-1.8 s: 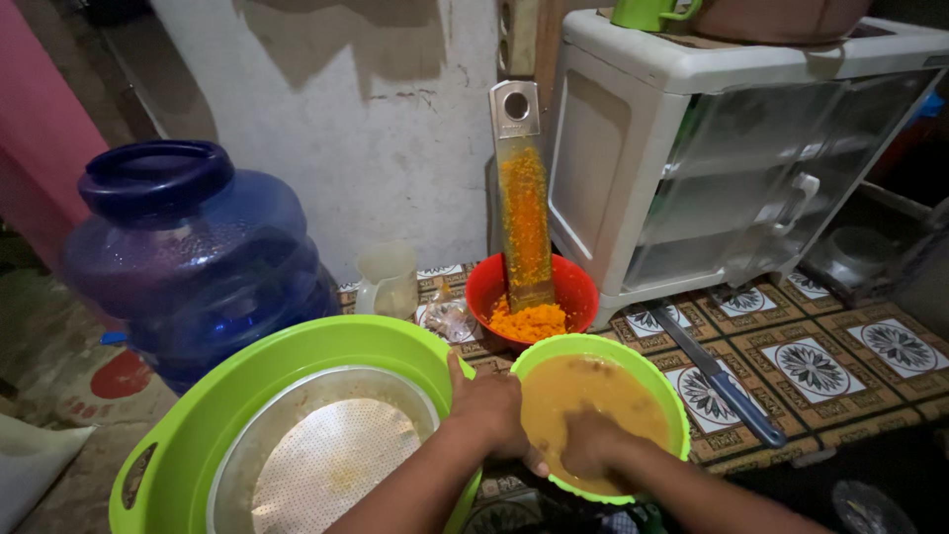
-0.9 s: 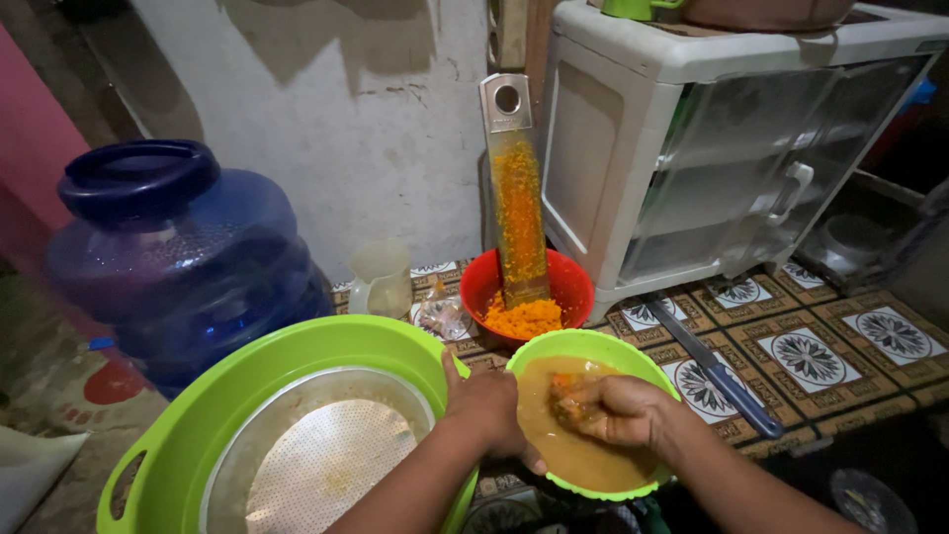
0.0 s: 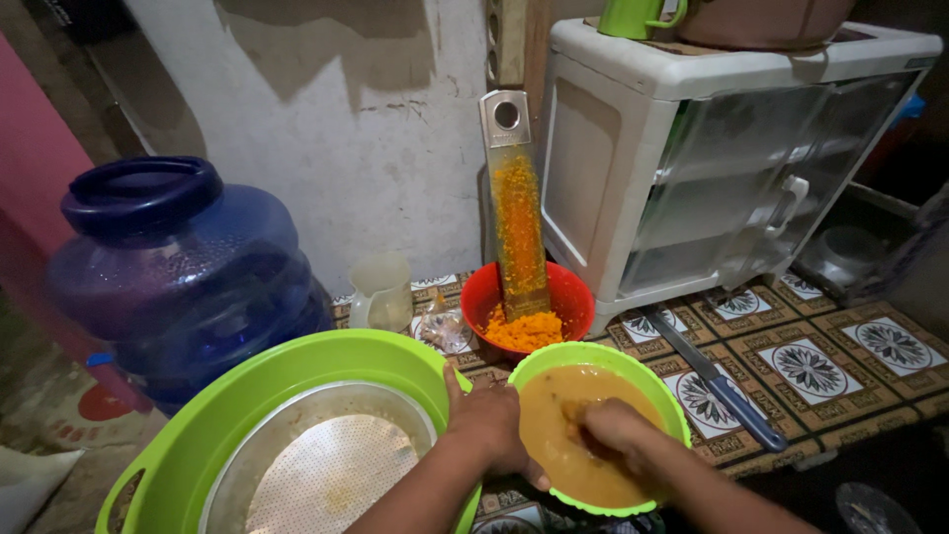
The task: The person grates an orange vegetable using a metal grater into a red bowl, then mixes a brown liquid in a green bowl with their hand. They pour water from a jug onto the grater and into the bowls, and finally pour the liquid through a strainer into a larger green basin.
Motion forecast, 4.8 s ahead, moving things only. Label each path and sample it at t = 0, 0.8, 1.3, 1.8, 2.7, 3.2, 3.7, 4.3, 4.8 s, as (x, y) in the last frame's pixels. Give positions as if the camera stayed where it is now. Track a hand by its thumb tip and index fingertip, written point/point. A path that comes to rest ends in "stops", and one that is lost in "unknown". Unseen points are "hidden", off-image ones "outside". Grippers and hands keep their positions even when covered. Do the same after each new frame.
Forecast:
clump of brown tamarind pulp: (584, 427) (581, 413) (582, 413) (591, 413) (588, 415) (596, 420) (587, 400) hidden hidden
right hand: (566, 407)/(570, 429) (579, 407)/(598, 420) (592, 421)/(595, 416) (591, 428)/(590, 407) (581, 419)/(571, 410) (591, 409)/(587, 425) (595, 430)/(577, 404) (556, 447)/(553, 410) (574, 478)/(574, 455)

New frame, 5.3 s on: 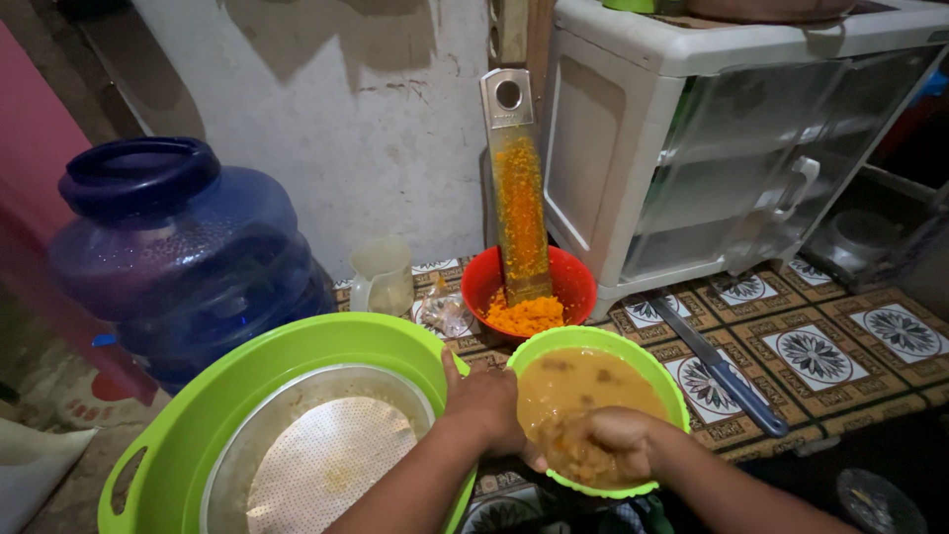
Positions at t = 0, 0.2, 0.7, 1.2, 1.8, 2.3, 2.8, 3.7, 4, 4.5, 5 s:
clump of brown tamarind pulp: (581, 448) (584, 414) (587, 408) (585, 389) (579, 391) (594, 387) (580, 396) (581, 393) (578, 381) (566, 363) (568, 383)
right hand: (563, 450)/(539, 435) (581, 378)/(560, 384) (590, 404)/(577, 400) (586, 389)/(587, 391) (585, 404)/(581, 398) (591, 407)/(579, 392) (575, 393)/(594, 417) (588, 399)/(589, 395) (583, 376)/(595, 387) (556, 384)/(560, 357) (554, 424)/(559, 404)

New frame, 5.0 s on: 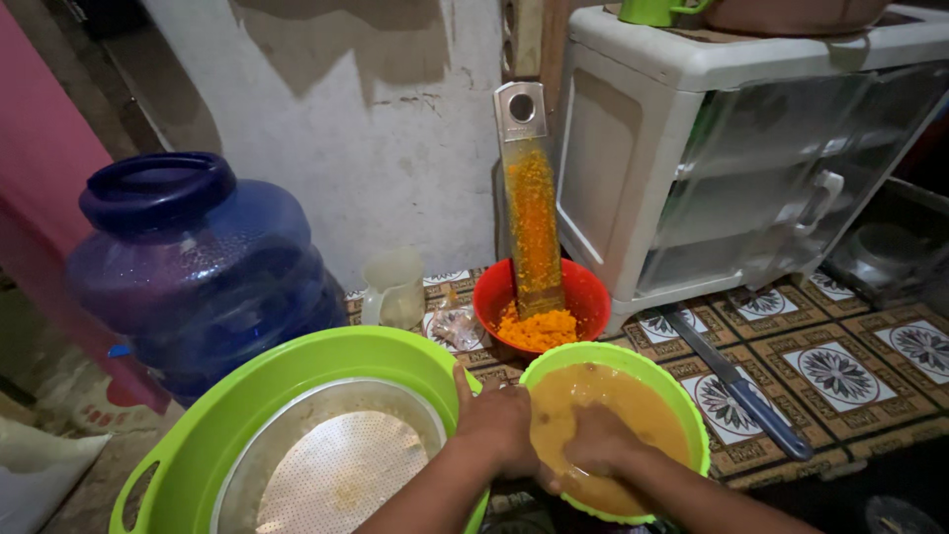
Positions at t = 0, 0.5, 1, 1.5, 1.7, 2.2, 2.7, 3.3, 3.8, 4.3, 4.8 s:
clump of brown tamarind pulp: (583, 404) (584, 426) (586, 450) (602, 435) (606, 434) (592, 410) (603, 418) (596, 412) (590, 407) (604, 411) (591, 413)
right hand: (568, 445)/(573, 424) (562, 484)/(573, 463) (579, 416)/(555, 420) (595, 408)/(582, 408) (600, 415)/(588, 417) (591, 402)/(594, 434) (605, 428)/(603, 417) (606, 415)/(602, 388) (584, 406)/(599, 422) (604, 416)/(598, 404) (604, 423)/(600, 404)

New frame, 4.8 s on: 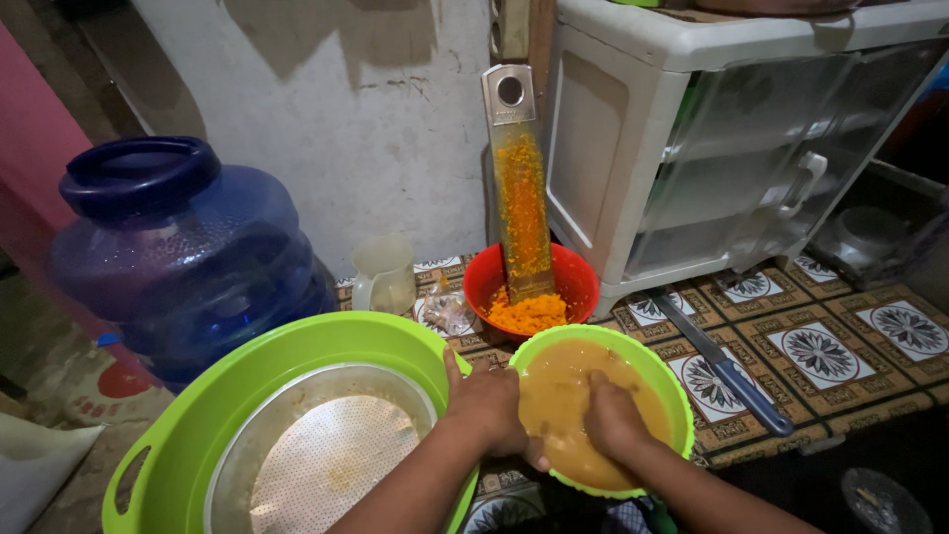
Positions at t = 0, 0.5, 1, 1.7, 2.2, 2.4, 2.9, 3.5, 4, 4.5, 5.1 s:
clump of brown tamarind pulp: (581, 391) (567, 393) hidden hidden (585, 402) (593, 408) (591, 395) (586, 394) (594, 387) (587, 395) (581, 392)
right hand: (593, 401)/(589, 384) (557, 401)/(571, 382) (556, 422)/(559, 396) (568, 468)/(577, 452) (573, 369)/(564, 373) (589, 381)/(574, 385) (582, 381)/(580, 397) (579, 392)/(573, 393) (586, 398)/(588, 391) (580, 415)/(583, 406) (572, 393)/(593, 409)

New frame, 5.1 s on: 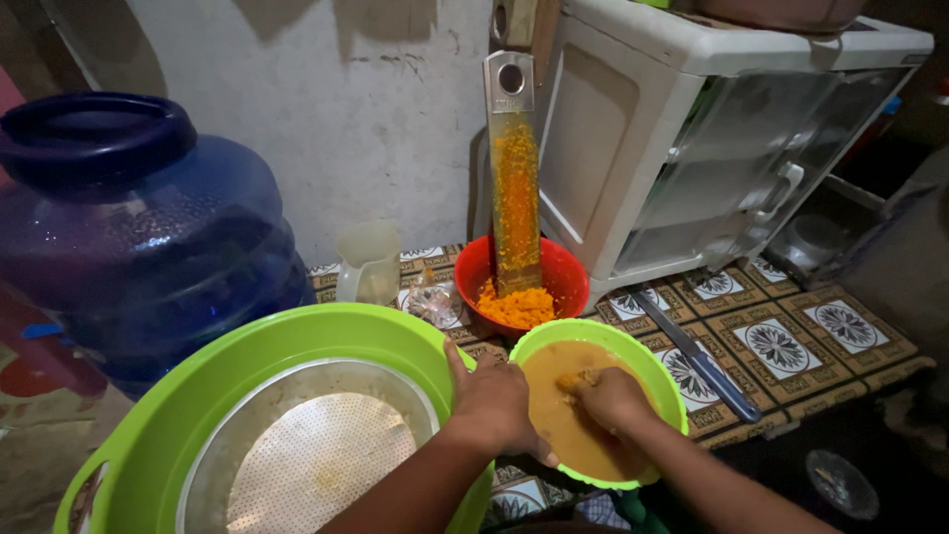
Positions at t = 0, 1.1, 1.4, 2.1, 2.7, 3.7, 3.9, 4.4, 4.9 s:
clump of brown tamarind pulp: (577, 384) hidden hidden hidden (577, 419) (574, 391) stops
right hand: (569, 385)/(588, 400) (552, 407)/(546, 369) (548, 413)/(545, 360) (560, 449)/(569, 434) (567, 390)/(545, 396) (570, 392)/(569, 401) (578, 406)/(561, 402) (575, 398)/(583, 409) (588, 407)/(586, 402)

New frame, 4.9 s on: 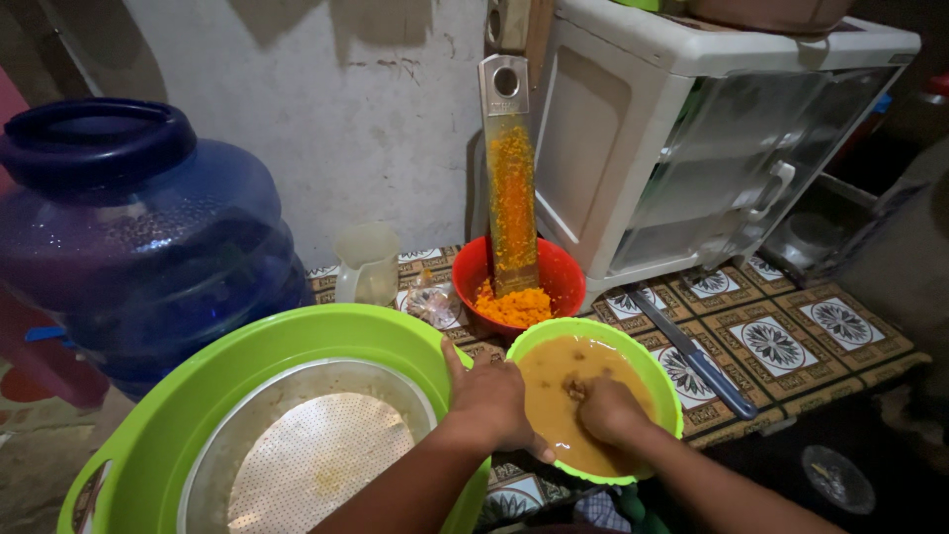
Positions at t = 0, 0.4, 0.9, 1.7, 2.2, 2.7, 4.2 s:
right hand: (586, 405)/(584, 400) (581, 414)/(577, 401) (578, 394)/(588, 398) (571, 381)/(580, 380) (548, 420)/(546, 378) (564, 445)/(578, 434) (575, 386)/(587, 400)

